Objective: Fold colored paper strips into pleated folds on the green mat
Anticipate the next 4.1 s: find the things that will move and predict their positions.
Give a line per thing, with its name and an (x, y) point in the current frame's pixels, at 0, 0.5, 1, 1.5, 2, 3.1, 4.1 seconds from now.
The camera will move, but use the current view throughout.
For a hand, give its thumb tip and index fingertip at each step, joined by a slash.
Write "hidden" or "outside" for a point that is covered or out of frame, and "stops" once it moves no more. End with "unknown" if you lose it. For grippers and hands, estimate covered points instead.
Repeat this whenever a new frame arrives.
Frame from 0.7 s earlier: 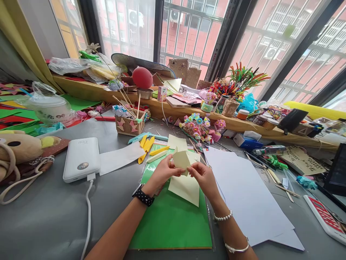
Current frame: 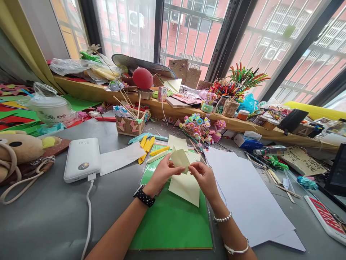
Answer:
small pale yellow folded paper: (180, 160) (180, 162) (178, 160) (179, 160) (179, 161) (179, 161) (187, 166)
right hand: (190, 167)/(189, 170) (188, 168)/(189, 173) (188, 168)/(188, 172) (185, 172)/(187, 177) (185, 172)/(188, 176) (189, 166)/(188, 174) (196, 165)/(193, 163)

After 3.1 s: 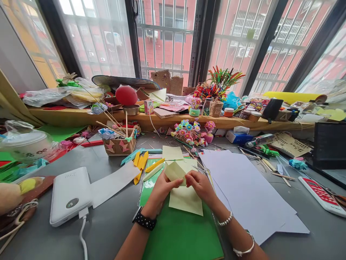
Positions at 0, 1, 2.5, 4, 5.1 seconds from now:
small pale yellow folded paper: (175, 172) (184, 176) (182, 181) stops
left hand: (185, 180)/(179, 172) (178, 175)/(176, 172) (179, 176)/(181, 175) (183, 178)/(185, 178) (179, 177)/(182, 177)
right hand: (185, 175)/(187, 184) (192, 172)/(189, 171) (191, 177)/(185, 177) (186, 178)/(186, 180) (188, 176)/(188, 180)

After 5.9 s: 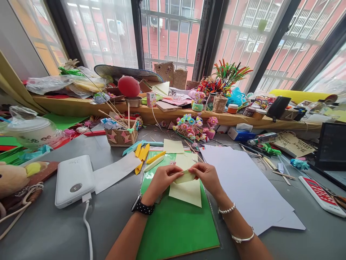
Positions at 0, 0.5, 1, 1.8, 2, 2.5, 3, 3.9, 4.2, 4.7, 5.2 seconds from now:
small pale yellow folded paper: (185, 176) (181, 167) (180, 168) (181, 167) (180, 167) (180, 170) (181, 172) stops
left hand: (183, 173)/(185, 174) (181, 168)/(181, 171) (181, 169)/(181, 168) (180, 167)/(174, 162) (180, 168)/(176, 163) (182, 170)/(182, 169) (180, 165)/(183, 169) (182, 171)/(183, 169) (182, 171)/(183, 169) (182, 171)/(182, 168) (180, 168)/(181, 168)
right hand: (189, 168)/(190, 173) (189, 167)/(188, 165) (187, 169)/(186, 172) (192, 163)/(190, 167) (189, 167)/(190, 171) (188, 168)/(184, 168) (188, 170)/(183, 168) (185, 171)/(184, 171) (186, 170)/(184, 172) stops

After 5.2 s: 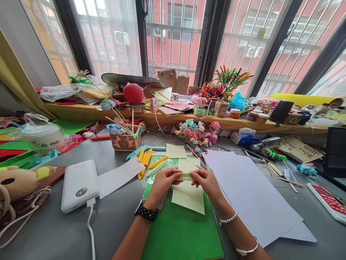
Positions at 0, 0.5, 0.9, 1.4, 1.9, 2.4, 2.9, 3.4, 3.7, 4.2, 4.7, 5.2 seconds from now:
small pale yellow folded paper: (185, 177) (187, 173) (182, 177) (185, 189) (186, 187) (182, 178) (180, 178) (182, 169) (182, 170) (179, 173) (179, 173) (177, 171)
left hand: (183, 173)/(184, 173) (183, 171)/(181, 169) (179, 169)/(175, 162) (190, 183)/(183, 165) (191, 187)/(185, 167) (185, 175)/(178, 163) (183, 174)/(174, 164) (185, 177)/(178, 165) (185, 177)/(178, 165) (185, 176)/(177, 164) (184, 175)/(176, 165) (183, 173)/(177, 165)
right hand: (190, 172)/(190, 177) (194, 170)/(193, 174) (185, 181)/(185, 184) (187, 177)/(187, 180) (188, 175)/(192, 182) (186, 177)/(187, 185) (184, 181)/(183, 188) (186, 177)/(185, 183) (187, 177)/(185, 183) (184, 180)/(183, 187) (184, 179)/(185, 186) (185, 180)/(185, 180)

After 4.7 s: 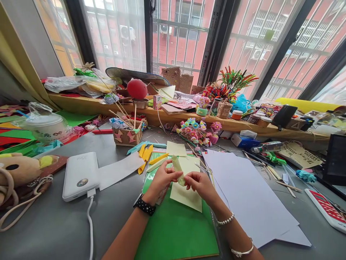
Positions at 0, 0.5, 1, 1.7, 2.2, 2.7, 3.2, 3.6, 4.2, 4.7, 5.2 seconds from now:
small pale yellow folded paper: (178, 170) (176, 168) (179, 172) (186, 172) (186, 174) (187, 170) (185, 170) (186, 173) stops
left hand: (184, 172)/(176, 162) (183, 170)/(177, 162) (177, 165)/(168, 153) (183, 170)/(183, 174) (184, 170)/(183, 172) (180, 166)/(179, 168) (179, 165)/(179, 168) (184, 172)/(184, 172) (182, 172)/(183, 169) (183, 170)/(183, 172) (185, 174)/(185, 172)
right hand: (184, 176)/(184, 183) (185, 177)/(184, 178) (188, 175)/(187, 176) (192, 170)/(190, 172) (193, 168)/(191, 173) (198, 166)/(195, 172) (195, 165)/(193, 170) (191, 169)/(189, 174) (191, 172)/(188, 169) (189, 174)/(186, 171) (188, 175)/(187, 172)

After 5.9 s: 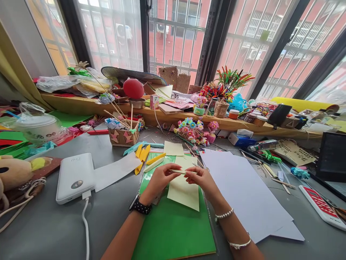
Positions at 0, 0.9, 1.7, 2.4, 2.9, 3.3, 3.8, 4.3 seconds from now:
left hand: (181, 174)/(183, 169) (182, 174)/(182, 172) (178, 168)/(174, 162) stops
right hand: (186, 172)/(185, 172) (185, 174)/(185, 174) (179, 179)/(179, 184) (180, 179)/(180, 183) (181, 178)/(182, 183) (181, 177)/(182, 180) (186, 170)/(185, 175) (186, 170)/(185, 175)

